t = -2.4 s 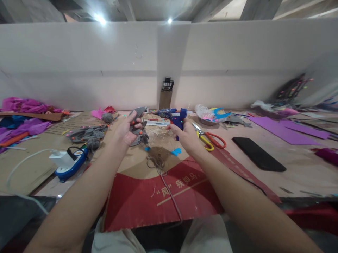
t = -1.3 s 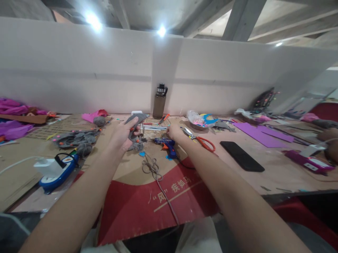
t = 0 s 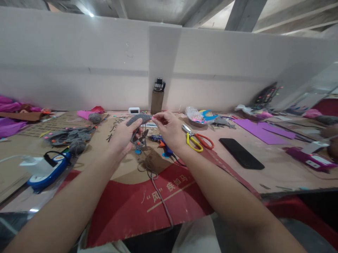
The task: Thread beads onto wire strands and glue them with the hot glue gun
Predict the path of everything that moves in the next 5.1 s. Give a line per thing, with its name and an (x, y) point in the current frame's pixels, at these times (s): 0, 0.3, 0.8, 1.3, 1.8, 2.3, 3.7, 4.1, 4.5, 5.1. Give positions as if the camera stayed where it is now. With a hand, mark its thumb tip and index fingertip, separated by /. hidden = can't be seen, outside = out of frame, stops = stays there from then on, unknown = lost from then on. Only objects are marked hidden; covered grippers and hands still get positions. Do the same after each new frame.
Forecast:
left hand: (143, 120)/(142, 120) (144, 121)/(145, 121) (145, 120)/(146, 119) (145, 121)/(146, 120) (144, 120)/(144, 120) (145, 120)/(146, 120) (140, 124)/(145, 117) (138, 120)/(142, 119) (138, 120)/(139, 121) (131, 115)/(129, 117)
right hand: (155, 119)/(154, 119) (155, 119)/(155, 119) (154, 119)/(155, 119) (154, 120)/(157, 115) (156, 114)/(154, 117) (154, 116)/(155, 121) (158, 114)/(161, 121) (156, 115)/(160, 121) (156, 116)/(160, 121) (153, 119)/(157, 121)

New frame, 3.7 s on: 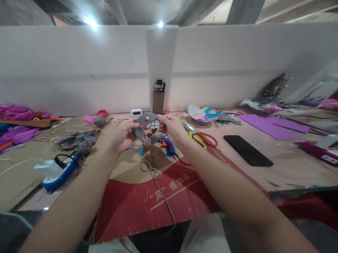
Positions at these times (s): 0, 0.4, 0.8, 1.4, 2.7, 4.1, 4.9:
grey felt moon ornament: (144, 122) (142, 122) (142, 122) (136, 117) (138, 118) (133, 118) (90, 123)
left hand: (141, 125)/(145, 119) (139, 121)/(142, 120) (139, 121)/(139, 122) (132, 117)/(130, 119) (134, 116)/(134, 117) (130, 117)/(128, 118) (92, 121)/(88, 123)
right hand: (157, 114)/(161, 121) (156, 116)/(160, 121) (156, 117)/(160, 121) (153, 119)/(157, 121) (141, 135)/(142, 134) (153, 122)/(154, 116) (150, 129)/(149, 128)

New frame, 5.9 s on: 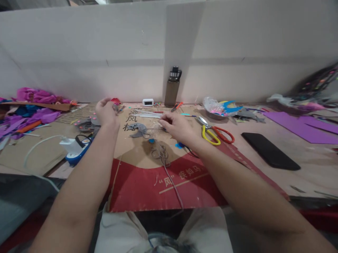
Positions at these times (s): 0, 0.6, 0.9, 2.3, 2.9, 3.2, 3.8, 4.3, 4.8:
blue hot glue gun: (177, 132) (177, 132) (177, 132) (177, 132) (177, 132) (177, 132) (174, 130) (176, 128) (183, 105)
small blue felt piece: (152, 141) (153, 140) (153, 138) (135, 103) (135, 104) (141, 105) (148, 105) stops
right hand: (161, 121)/(160, 124) (162, 143)/(159, 145) (162, 142)/(159, 143) (152, 132)/(140, 117) unknown

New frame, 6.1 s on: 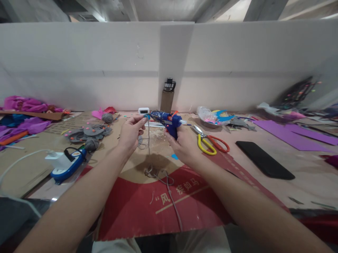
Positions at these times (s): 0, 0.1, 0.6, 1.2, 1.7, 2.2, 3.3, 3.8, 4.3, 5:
small blue felt piece: (147, 117) (147, 117) (148, 117) (147, 117) (147, 118) (143, 116) (154, 122) (156, 124) (155, 124) (159, 125)
long grey cord: (156, 174) (156, 174) (156, 174) (155, 173) (155, 174) (155, 173) (164, 176) stops
left hand: (148, 119)/(145, 119) (148, 119)/(145, 119) (148, 119)/(145, 119) (148, 119)/(145, 119) (149, 119)/(145, 119) (143, 118)/(140, 118) (155, 123)/(152, 121) (156, 122)/(157, 123) (155, 122)/(154, 123) (158, 125)/(158, 125)
right hand: (167, 133)/(166, 127) (167, 133)/(166, 127) (167, 132)/(166, 126) (166, 133)/(166, 128) (165, 133)/(166, 132) (171, 131)/(172, 130) (158, 121)/(158, 124) (162, 119)/(162, 126) (160, 120)/(163, 127) (164, 120)/(164, 125)

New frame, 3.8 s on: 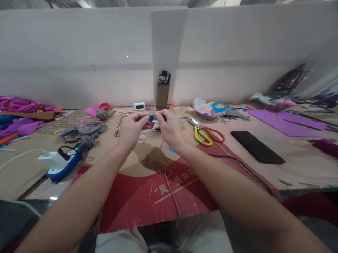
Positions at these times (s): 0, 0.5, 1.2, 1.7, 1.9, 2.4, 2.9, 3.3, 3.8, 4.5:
blue hot glue gun: hidden hidden hidden hidden hidden hidden (174, 133) (174, 133) (168, 125) (158, 111)
small blue felt piece: (151, 118) (150, 118) (153, 119) (152, 122) (150, 121) (148, 120) (137, 111) (129, 109) (131, 110) (135, 111)
long grey cord: (162, 169) (162, 170) (162, 169) (162, 169) (162, 170) (163, 170) (158, 167) (155, 167) stops
left hand: (151, 116)/(152, 117) (150, 116)/(149, 117) (152, 118)/(153, 119) (152, 121)/(154, 122) (149, 120)/(150, 121) (147, 118)/(148, 120) (135, 111)/(134, 111) (128, 109)/(126, 110) (130, 109)/(129, 111) (135, 112)/(132, 114)
right hand: (156, 112)/(157, 120) (155, 114)/(158, 121) (158, 114)/(159, 119) (154, 118)/(156, 120) (152, 119)/(154, 120) (153, 120)/(154, 124) (135, 143)/(138, 146) (169, 124)/(173, 128) unknown

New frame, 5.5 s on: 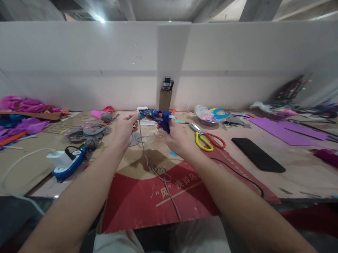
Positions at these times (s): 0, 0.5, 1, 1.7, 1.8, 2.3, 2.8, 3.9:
blue hot glue gun: (161, 117) (172, 116) (177, 123) (185, 134) stops
small blue felt piece: (142, 115) (137, 113) (143, 118) (153, 121) stops
long grey cord: (157, 171) (157, 170) (158, 173) (163, 173) stops
left hand: (142, 115)/(139, 119) (137, 113)/(136, 113) (142, 119)/(144, 119) (153, 121)/(153, 120) (153, 121)/(153, 120) (155, 122)/(155, 122) (157, 125)/(157, 123) (154, 121)/(153, 123)
right hand: (163, 128)/(159, 121) (168, 126)/(169, 119) (165, 120)/(167, 119) (155, 120)/(156, 122) (155, 121)/(156, 123) (157, 120)/(158, 126) (158, 119)/(160, 127) (157, 122)/(159, 126)

